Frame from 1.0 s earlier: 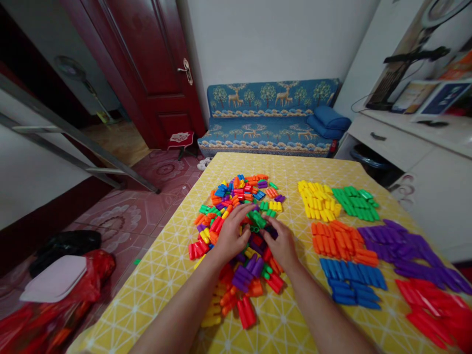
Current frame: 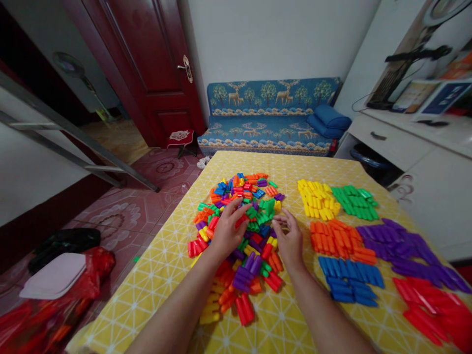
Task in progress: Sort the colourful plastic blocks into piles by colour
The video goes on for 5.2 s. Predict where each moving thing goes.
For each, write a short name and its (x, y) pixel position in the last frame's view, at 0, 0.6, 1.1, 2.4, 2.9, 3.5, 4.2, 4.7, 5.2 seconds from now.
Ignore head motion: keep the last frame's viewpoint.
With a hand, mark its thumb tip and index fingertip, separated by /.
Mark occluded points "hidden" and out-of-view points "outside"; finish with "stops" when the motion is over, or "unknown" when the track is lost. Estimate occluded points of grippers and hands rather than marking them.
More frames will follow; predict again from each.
red plastic block: hidden hidden hidden hidden hidden (251, 222) (260, 228) (407, 265) (437, 291)
green plastic block: hidden (256, 225) (258, 227) (266, 233) (263, 225) (262, 231) (265, 234) stops
left hand: (247, 220)/(251, 206) (249, 229)/(254, 220) (261, 229)/(260, 217) (269, 237)/(278, 226) (244, 223)/(253, 218) (253, 225)/(255, 218) (262, 232)/(259, 231) (258, 230)/(258, 231) (257, 229)/(258, 231)
right hand: (276, 220)/(281, 209) (262, 231)/(261, 215) (260, 232)/(256, 219) (262, 231)/(260, 223) (264, 226)/(267, 217) (257, 233)/(261, 217) (260, 237)/(262, 218) (390, 268)/(410, 252) unknown

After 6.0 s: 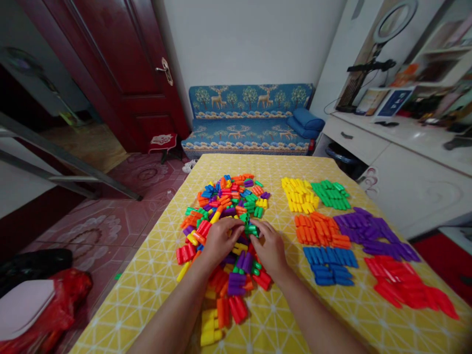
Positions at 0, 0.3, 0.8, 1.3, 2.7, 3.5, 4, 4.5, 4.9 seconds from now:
green plastic block: (251, 227) (250, 227) (248, 226) (247, 228) (323, 197) hidden hidden hidden hidden
left hand: (243, 227)/(245, 225) (248, 233)/(249, 225) (246, 236)/(252, 235) (246, 233)/(249, 220) (240, 227)/(246, 221) (239, 225)/(244, 221) (239, 226)/(242, 216) (242, 229)/(243, 227) (245, 232)/(242, 231)
right hand: (253, 235)/(249, 221) (253, 234)/(256, 229) (247, 238)/(249, 225) (251, 235)/(254, 232) (322, 195)/(323, 193) (319, 201)/(317, 197) (250, 235)/(242, 222) (251, 227)/(252, 221) (244, 235)/(246, 216)

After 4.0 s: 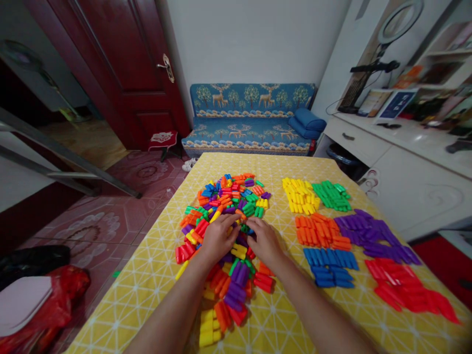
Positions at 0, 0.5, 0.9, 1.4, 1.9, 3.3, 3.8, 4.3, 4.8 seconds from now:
green plastic block: (247, 225) (248, 225) (246, 226) (249, 226) (339, 188) hidden hidden hidden hidden
green plastic block: (249, 208) (249, 208) (249, 208) (249, 208) (249, 208) (249, 219) (248, 224) (250, 225) (244, 233)
left hand: (240, 227)/(243, 216) (243, 229)/(243, 228) (245, 233)/(242, 231) (246, 234)/(245, 232) (244, 231)/(247, 230) (244, 232)/(246, 215) (238, 226)/(243, 223) (241, 228)/(241, 226) (240, 227)/(241, 227)
right hand: (250, 235)/(242, 222) (251, 228)/(253, 221) (245, 235)/(246, 217) (252, 234)/(253, 215) (333, 188)/(342, 181) (248, 224)/(249, 214) (246, 227)/(248, 213) (246, 228)/(247, 217) (242, 235)/(235, 221)

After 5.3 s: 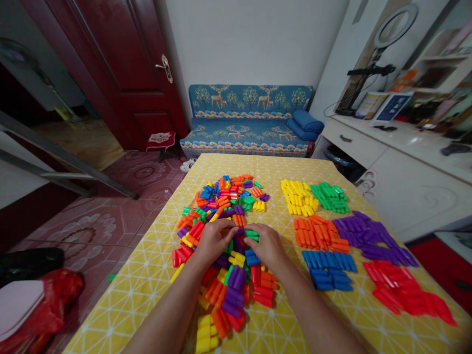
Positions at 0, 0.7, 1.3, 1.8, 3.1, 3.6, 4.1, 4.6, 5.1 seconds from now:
green plastic block: (251, 235) (237, 235) (307, 179) (314, 186) hidden hidden hidden hidden hidden
orange plastic block: hidden hidden (204, 203) (204, 203) (198, 213) (223, 215) (232, 220) hidden hidden
left hand: (237, 228)/(238, 229) (237, 228)/(237, 219) (238, 228)/(237, 217) (237, 227)/(237, 218) (208, 217)/(203, 206) (227, 218)/(235, 210) (232, 226)/(238, 204) (241, 228)/(247, 214) (240, 225)/(245, 213)
right hand: (248, 237)/(244, 227) (238, 241)/(234, 223) (302, 185)/(305, 174) (315, 187)/(318, 182) (246, 230)/(250, 214) (247, 232)/(250, 213) (246, 236)/(247, 214) (248, 232)/(249, 216) (255, 227)/(256, 224)

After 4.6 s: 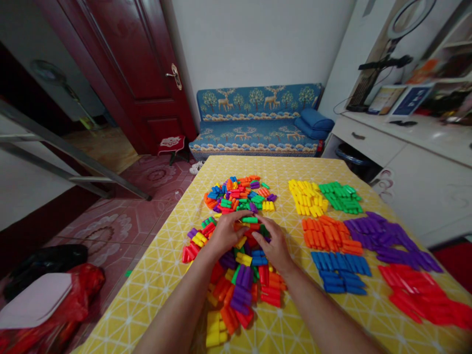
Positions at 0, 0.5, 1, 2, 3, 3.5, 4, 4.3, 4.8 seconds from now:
green plastic block: (264, 232) (259, 223) (250, 229) (266, 227) (262, 225) (262, 226) (281, 214) (353, 187) (355, 197)
left hand: (248, 228)/(254, 214) (248, 225)/(252, 213) (246, 226)/(257, 225) unknown
right hand: (255, 232)/(256, 216) (262, 227)/(263, 224) (253, 236)/(254, 218) (261, 224)/(263, 219) (259, 227)/(264, 214) (260, 228)/(263, 217) (281, 217)/(287, 209) (349, 189)/(357, 188) (354, 194)/(359, 201)

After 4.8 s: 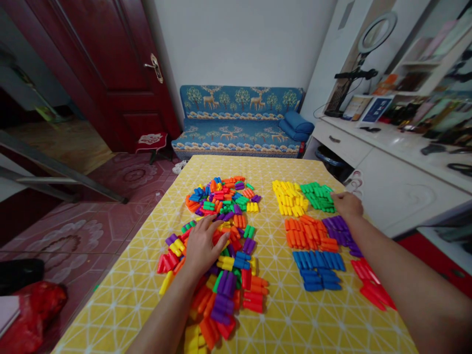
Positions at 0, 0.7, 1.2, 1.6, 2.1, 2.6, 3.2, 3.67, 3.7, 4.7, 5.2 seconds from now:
green plastic block: (249, 232) (249, 232) (250, 234) (233, 236) (235, 237) (268, 209) (336, 193) hidden hidden hidden hidden
left hand: (227, 232)/(224, 223) (225, 232)/(225, 224) (223, 231)/(223, 223) (234, 243)/(232, 234) (229, 242)/(234, 229) (229, 241)/(235, 233) (228, 240)/(235, 235) (227, 239)/(233, 231) (227, 238)/(232, 230) (245, 194)/(242, 181) (262, 209)/(260, 197)
right hand: (330, 194)/(335, 200) (280, 210)/(276, 207) (247, 236)/(244, 225) (238, 232)/(238, 230) (238, 237)/(235, 231) (273, 207)/(272, 204) (336, 185)/(337, 192) (298, 191)/(295, 191) (288, 197)/(285, 196) (249, 232)/(246, 228) (250, 231)/(248, 226)

